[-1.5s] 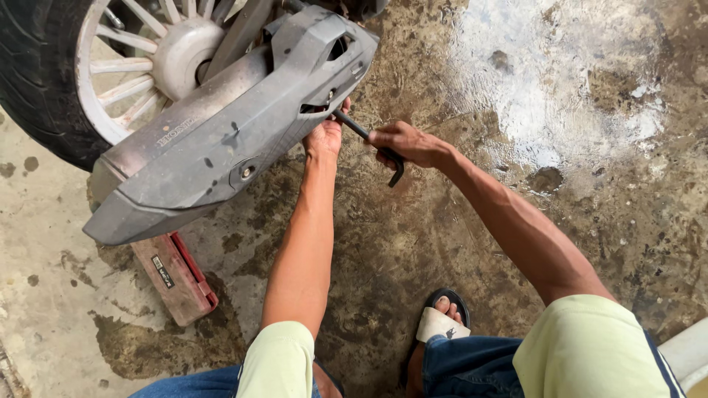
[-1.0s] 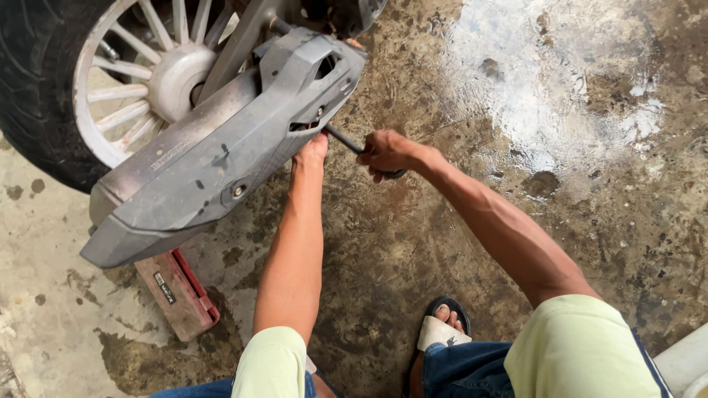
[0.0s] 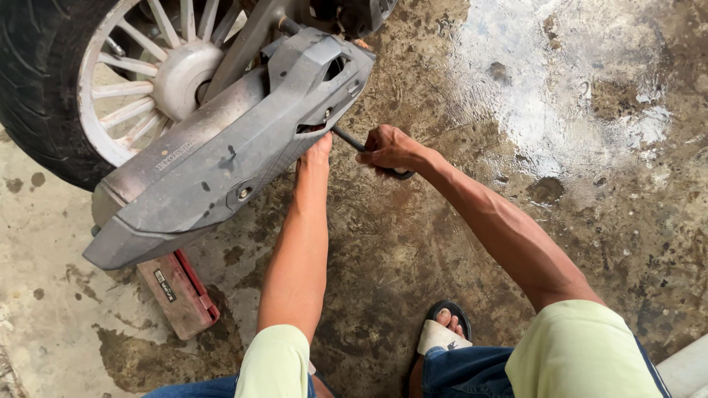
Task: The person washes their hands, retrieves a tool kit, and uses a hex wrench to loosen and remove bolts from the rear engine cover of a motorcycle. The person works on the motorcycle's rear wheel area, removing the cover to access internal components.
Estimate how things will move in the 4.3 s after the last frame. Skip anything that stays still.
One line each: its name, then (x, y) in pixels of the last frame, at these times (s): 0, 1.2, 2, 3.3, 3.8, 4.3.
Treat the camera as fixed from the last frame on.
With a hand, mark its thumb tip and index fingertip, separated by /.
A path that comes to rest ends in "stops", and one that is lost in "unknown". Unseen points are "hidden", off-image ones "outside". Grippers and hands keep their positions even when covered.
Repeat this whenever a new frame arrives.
black L-shaped socket wrench: (368, 154) (378, 153) (380, 153) (382, 147) (383, 151) (377, 144)
left hand: (286, 111)/(299, 100) (296, 104)/(309, 95) (300, 112)/(311, 102) stops
right hand: (359, 155)/(373, 159) (366, 145)/(372, 156) (365, 150)/(377, 153) (364, 147)/(377, 151) (364, 146)/(376, 146) (363, 141)/(377, 153)

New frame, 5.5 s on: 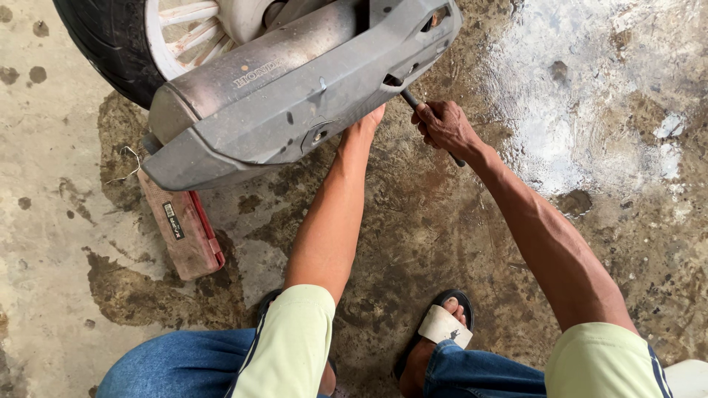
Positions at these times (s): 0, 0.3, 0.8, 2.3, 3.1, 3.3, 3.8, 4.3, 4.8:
black L-shaped socket wrench: (431, 126) (428, 124) (440, 115) (444, 125) (439, 125) (438, 122) (437, 123) (440, 114) (459, 101)
left hand: (347, 65)/(359, 55) (348, 63)/(360, 53) (353, 57)/(366, 47) (371, 51)/(382, 52) (361, 58)/(372, 62) (356, 61)/(370, 63) (372, 55)/(380, 64) (354, 54)/(370, 52) (349, 58)/(365, 55)
right hand: (418, 103)/(418, 126) (416, 106)/(416, 126) (443, 115)/(442, 128) (446, 128)/(448, 144) (438, 124)/(437, 138) (437, 121)/(436, 133) (436, 119)/(434, 134) (431, 105)/(436, 123) (427, 96)/(439, 106)

